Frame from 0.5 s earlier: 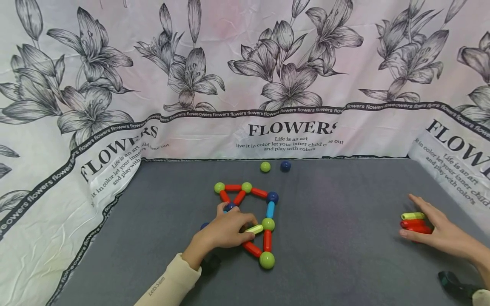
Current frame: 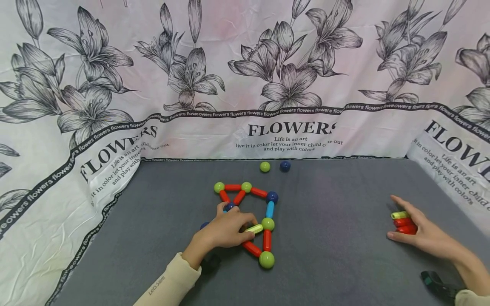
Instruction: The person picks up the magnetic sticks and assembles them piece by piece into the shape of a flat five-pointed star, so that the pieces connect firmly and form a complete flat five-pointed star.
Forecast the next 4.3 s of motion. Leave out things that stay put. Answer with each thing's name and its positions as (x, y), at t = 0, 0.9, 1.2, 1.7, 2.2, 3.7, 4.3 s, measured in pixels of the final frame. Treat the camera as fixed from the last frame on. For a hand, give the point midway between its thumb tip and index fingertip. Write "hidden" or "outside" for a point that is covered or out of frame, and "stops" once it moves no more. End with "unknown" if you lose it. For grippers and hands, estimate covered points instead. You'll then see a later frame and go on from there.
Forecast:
yellow-green magnetic stick: (400, 215) (342, 199) (343, 199) (343, 199) (332, 198) (314, 189) (314, 189)
red magnetic stick: hidden (362, 231) (361, 226) (354, 222) (341, 214) (326, 211) (325, 211)
red magnetic stick: (403, 222) (346, 206) (346, 205) (346, 205) (345, 203) (329, 195) (328, 194)
red magnetic stick: (407, 229) (352, 211) (351, 216) (349, 214) (346, 209) (337, 205) (337, 206)
right hand: (390, 211) (336, 196) (358, 202) (354, 207) (338, 204) (335, 200) (325, 211)

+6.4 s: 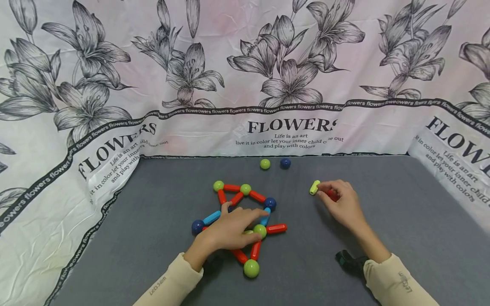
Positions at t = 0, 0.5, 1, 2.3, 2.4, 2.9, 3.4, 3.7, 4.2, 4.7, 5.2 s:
yellow-green magnetic stick: (315, 187) (314, 188) (304, 195) (301, 189) (302, 191) (306, 188) (285, 211) (283, 214) (281, 214) stops
red magnetic stick: (330, 193) (330, 193) (316, 196) (315, 198) (316, 199) (325, 201) (335, 204) stops
left hand: (269, 226) (272, 232) stops
right hand: (320, 190) (319, 187) (306, 195) (303, 191) (303, 191) (307, 189) (286, 214) (283, 216) (281, 217) stops

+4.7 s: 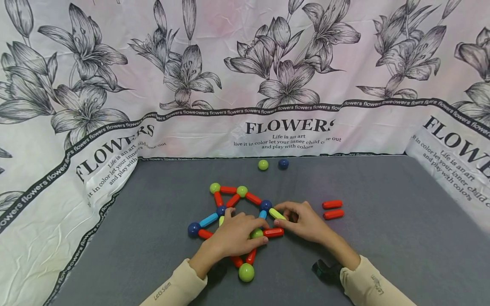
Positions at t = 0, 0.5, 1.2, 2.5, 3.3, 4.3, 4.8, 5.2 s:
yellow-green magnetic stick: (277, 215) (277, 215) (271, 212) (271, 212) (271, 212) (271, 213) (274, 216) (281, 226)
dark blue magnetic ball: (283, 164) (283, 164) (283, 164) (281, 175) (285, 206) (284, 221) (287, 228) (291, 241)
right hand: (277, 217) (276, 216) (290, 179) (283, 174) (286, 207) (285, 223) (287, 223) (287, 216)

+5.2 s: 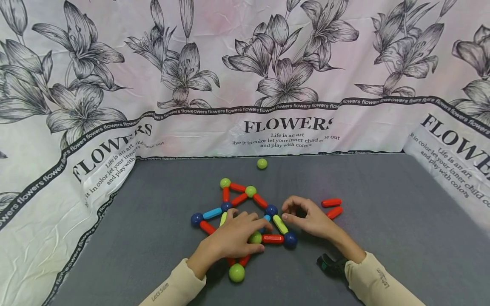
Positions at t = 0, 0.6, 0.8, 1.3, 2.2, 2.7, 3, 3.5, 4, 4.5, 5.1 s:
magnetic stick-and-ball star assembly: (244, 219) (251, 221) (252, 220) (253, 211) (245, 215) (245, 216) (244, 216) (244, 218) (245, 218) (241, 217) (241, 217)
yellow-green magnetic stick: (280, 224) (285, 234) (285, 235) (277, 235) (266, 243) (265, 244) (263, 245) (263, 248) (263, 249) (259, 248) (259, 247)
red magnetic stick: (273, 240) (274, 247) (272, 247) (262, 243) (251, 250) (252, 252) (250, 254) (250, 258) (249, 257) (245, 255) (245, 255)
red magnetic stick: (331, 202) (331, 202) (331, 202) (331, 202) (331, 203) (316, 203) (298, 209) (287, 207) (286, 208) stops
red magnetic stick: (335, 212) (335, 212) (335, 212) (335, 212) (335, 212) (335, 212) (335, 212) (335, 212) (335, 212) (335, 212) (323, 207)
dark blue magnetic ball: (290, 240) (291, 253) (289, 255) (276, 255) (261, 262) (260, 264) (257, 266) (257, 269) (257, 269) (252, 267) (253, 267)
left hand: (273, 239) (269, 241) (266, 238) (252, 231) (259, 225) (266, 228) (264, 230) (265, 233) (265, 233) (262, 232) (263, 229)
right hand: (286, 215) (284, 214) (284, 215) (285, 213) (332, 203) (315, 204) (298, 209) (286, 208) (287, 208) (324, 207) (319, 208)

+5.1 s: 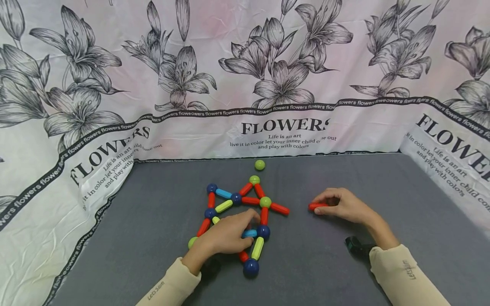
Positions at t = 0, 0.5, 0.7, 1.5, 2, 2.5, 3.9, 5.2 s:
magnetic stick-and-ball star assembly: (239, 218) (239, 218) (238, 218) (239, 218) (239, 218) (238, 219) (237, 220) (223, 215)
yellow-green magnetic stick: (257, 248) (257, 250) (257, 250) (257, 250) (257, 250) (256, 251) (256, 251) (242, 245)
red magnetic stick: (243, 256) (243, 257) (242, 257) (243, 257) (243, 258) (242, 259) (240, 258) (227, 252)
red magnetic stick: (279, 208) (279, 208) (277, 208) (277, 209) (277, 208) (278, 210) (276, 209) (260, 204)
red magnetic stick: (318, 207) (292, 215) (286, 222) (279, 230) (279, 229) (278, 231) (277, 229) (259, 223)
dark blue magnetic ball: (251, 268) (250, 268) (250, 269) (250, 269) (250, 269) (249, 271) (250, 271) (237, 265)
left hand: (261, 230) (272, 228) (272, 229) (272, 229) (272, 229) (272, 231) (269, 231) (258, 226)
right hand: (316, 208) (290, 217) (285, 223) (276, 232) (277, 230) (289, 211) (277, 178) (261, 173)

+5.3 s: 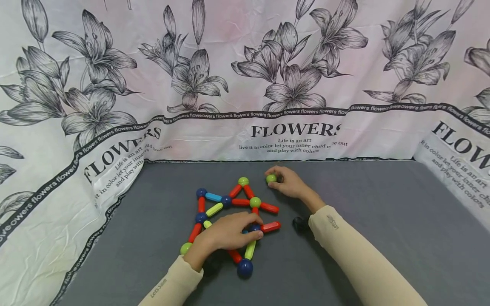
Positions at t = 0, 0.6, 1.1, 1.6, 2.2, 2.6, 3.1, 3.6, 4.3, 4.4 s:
magnetic stick-and-ball star assembly: (231, 218) (230, 219) (232, 220) (232, 221) (234, 221) (243, 221) (256, 209) (258, 203) (275, 211) (274, 213)
yellow-green magnetic stick: (250, 249) (249, 252) (248, 255) (249, 256) (250, 257) (265, 250) (282, 232) (285, 223) (299, 194) (298, 195)
red magnetic stick: (235, 255) (236, 258) (235, 260) (234, 261) (236, 262) (249, 257) (268, 240) (272, 233) (307, 206) (306, 207)
red magnetic stick: (269, 207) (270, 209) (272, 210) (271, 212) (271, 214) (279, 210) (287, 195) (286, 189) (263, 181) (261, 183)
red magnetic stick: (270, 227) (270, 228) (271, 231) (272, 229) (273, 229) (281, 224) (292, 208) (294, 199) (277, 181) (275, 183)
dark blue magnetic ball: (244, 269) (243, 270) (243, 272) (243, 273) (243, 273) (261, 271) (283, 252) (288, 239) (314, 198) (313, 198)
green magnetic ball: (271, 178) (282, 197) (287, 216) (286, 220) (287, 224) (294, 217) (302, 199) (302, 191) (269, 173) (267, 174)
left hand: (267, 230) (269, 230) (269, 232) (270, 233) (272, 232) (270, 226) (236, 204) (237, 203) (250, 238) (249, 236)
right hand: (271, 179) (282, 197) (287, 217) (285, 224) (282, 227) (290, 219) (306, 198) (283, 222) (311, 199) (308, 200)

